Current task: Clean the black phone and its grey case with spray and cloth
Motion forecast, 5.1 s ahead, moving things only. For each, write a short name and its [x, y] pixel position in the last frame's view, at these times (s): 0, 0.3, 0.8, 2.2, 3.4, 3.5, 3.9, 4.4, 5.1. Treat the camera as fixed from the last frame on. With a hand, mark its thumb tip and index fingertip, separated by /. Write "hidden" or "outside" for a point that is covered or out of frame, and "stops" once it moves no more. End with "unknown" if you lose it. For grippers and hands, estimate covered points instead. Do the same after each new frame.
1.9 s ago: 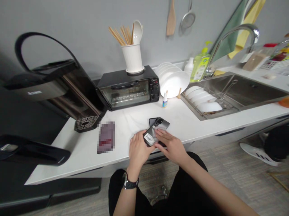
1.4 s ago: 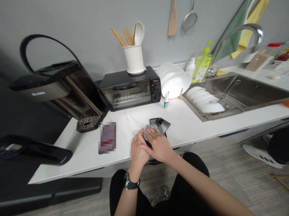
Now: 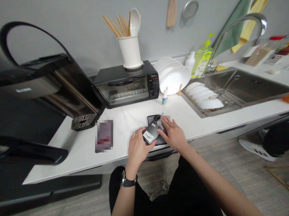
grey cleaning cloth: [164, 120] [146, 128] [162, 122] [149, 136] [156, 123] [147, 131] [164, 126] [147, 127] [147, 135]
left hand: [153, 140]/[146, 129] [146, 140]/[144, 130] [153, 141]/[148, 130] [149, 142]/[145, 128] [151, 141]/[146, 129] [147, 140]/[143, 128] [152, 141]/[147, 129] [147, 141]/[146, 133] [148, 141]/[141, 125]
right hand: [158, 131]/[161, 119] [141, 139]/[143, 126] [159, 132]/[160, 120] [150, 152]/[148, 135] [148, 131]/[154, 118] [138, 144]/[144, 127] [159, 138]/[161, 125] [139, 152]/[142, 131] [143, 157]/[141, 136]

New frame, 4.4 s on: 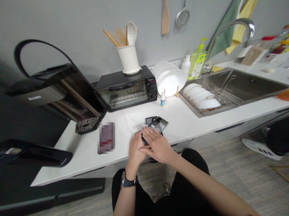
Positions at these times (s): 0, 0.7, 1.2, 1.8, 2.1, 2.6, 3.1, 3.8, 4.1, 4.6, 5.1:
grey cleaning cloth: [146, 128] [146, 135] [149, 129] [148, 134] [154, 126] [147, 134] [149, 125] [154, 122] [154, 121] [147, 132] [155, 121]
left hand: [147, 141]/[145, 133] [148, 141]/[140, 126] [151, 141]/[143, 126] [151, 141]/[142, 126] stops
right hand: [139, 151]/[141, 132] [143, 156]/[141, 136] [150, 143]/[147, 127] [152, 152]/[150, 128] [151, 140]/[156, 119] [146, 153]/[142, 132] [149, 143]/[148, 124] [150, 138]/[152, 119] [152, 139]/[153, 120] [150, 153]/[146, 129] [151, 138]/[151, 121]

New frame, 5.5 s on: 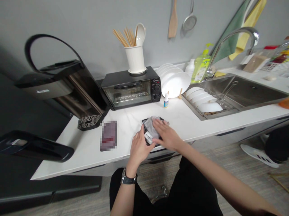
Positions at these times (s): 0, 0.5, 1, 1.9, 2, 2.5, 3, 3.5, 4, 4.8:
grey cleaning cloth: [154, 126] [151, 131] [156, 124] [146, 137] [149, 134] [146, 139] [152, 130] [162, 121] [152, 127] [160, 121]
left hand: [153, 141]/[143, 124] [153, 141]/[142, 124] [153, 141]/[143, 124] [146, 141]/[148, 143] [146, 141]/[148, 143] [146, 142]/[147, 143] [148, 139]/[148, 140] [150, 137]/[148, 140] stops
right hand: [150, 143]/[151, 124] [154, 148]/[151, 127] [154, 145]/[153, 123] [146, 152]/[140, 135] [149, 147]/[145, 130] [141, 150]/[140, 136] [145, 140]/[149, 126] [155, 122]/[157, 119] [151, 130]/[151, 123] [155, 119]/[155, 120]

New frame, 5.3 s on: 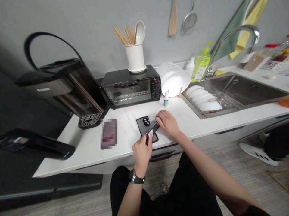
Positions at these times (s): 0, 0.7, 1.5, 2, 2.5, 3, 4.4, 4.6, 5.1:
black phone: [156, 126] [156, 126] [154, 124] [154, 126] [156, 127] [165, 116] [162, 118] stops
grey cleaning cloth: [160, 119] [159, 119] [144, 136] [150, 129] [159, 118] [168, 118] [163, 113] [162, 110] [161, 112]
left hand: [150, 136]/[147, 140] [149, 136]/[147, 140] [146, 139]/[147, 144] [147, 138]/[147, 140] [150, 136]/[148, 139] [163, 119]/[162, 119] [161, 122]/[163, 123] [161, 120]/[161, 118] [161, 120]/[161, 120]
right hand: [156, 118]/[155, 118] [153, 121]/[155, 116] [143, 143]/[140, 128] [147, 128]/[145, 128] [159, 114]/[160, 121] [171, 115]/[164, 116] [157, 114]/[161, 110] [157, 112]/[163, 110] [156, 112]/[162, 108]

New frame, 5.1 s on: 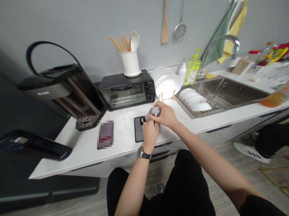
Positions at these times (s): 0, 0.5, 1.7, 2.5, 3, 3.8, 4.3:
black phone: [155, 116] [153, 118] hidden [157, 121] [157, 121] [158, 118] [167, 120]
grey cleaning cloth: [154, 112] [152, 114] [152, 116] [157, 113] [155, 115] [153, 119] [172, 111]
right hand: [149, 113]/[154, 109] [148, 115]/[150, 112] [149, 117]/[150, 115] [151, 114]/[155, 110] [151, 115]/[152, 111] [154, 119]/[150, 120] [173, 106]/[174, 113]

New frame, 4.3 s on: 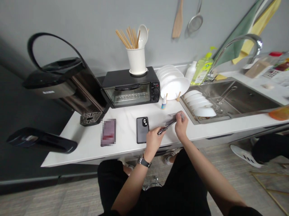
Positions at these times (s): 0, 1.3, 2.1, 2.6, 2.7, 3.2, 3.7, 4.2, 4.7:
black phone: [169, 125] [163, 123] stops
grey cleaning cloth: [175, 118] [152, 125] [164, 122] [154, 125] [163, 123] [152, 125] [161, 121] [169, 119] [156, 124]
left hand: [166, 131]/[166, 128] [155, 132]/[155, 131] [158, 129]/[158, 127] [155, 129]/[155, 130] [157, 129]/[156, 129] [153, 130]/[154, 131] [156, 129]/[156, 130] [159, 129]/[159, 128] [155, 130]/[156, 131]
right hand: [177, 113]/[177, 120] [151, 138]/[149, 125] [161, 126]/[162, 120] [151, 139]/[152, 123] [158, 129]/[160, 119] [149, 138]/[147, 126] [158, 123]/[157, 122] [166, 116]/[166, 121] [155, 130]/[152, 122]

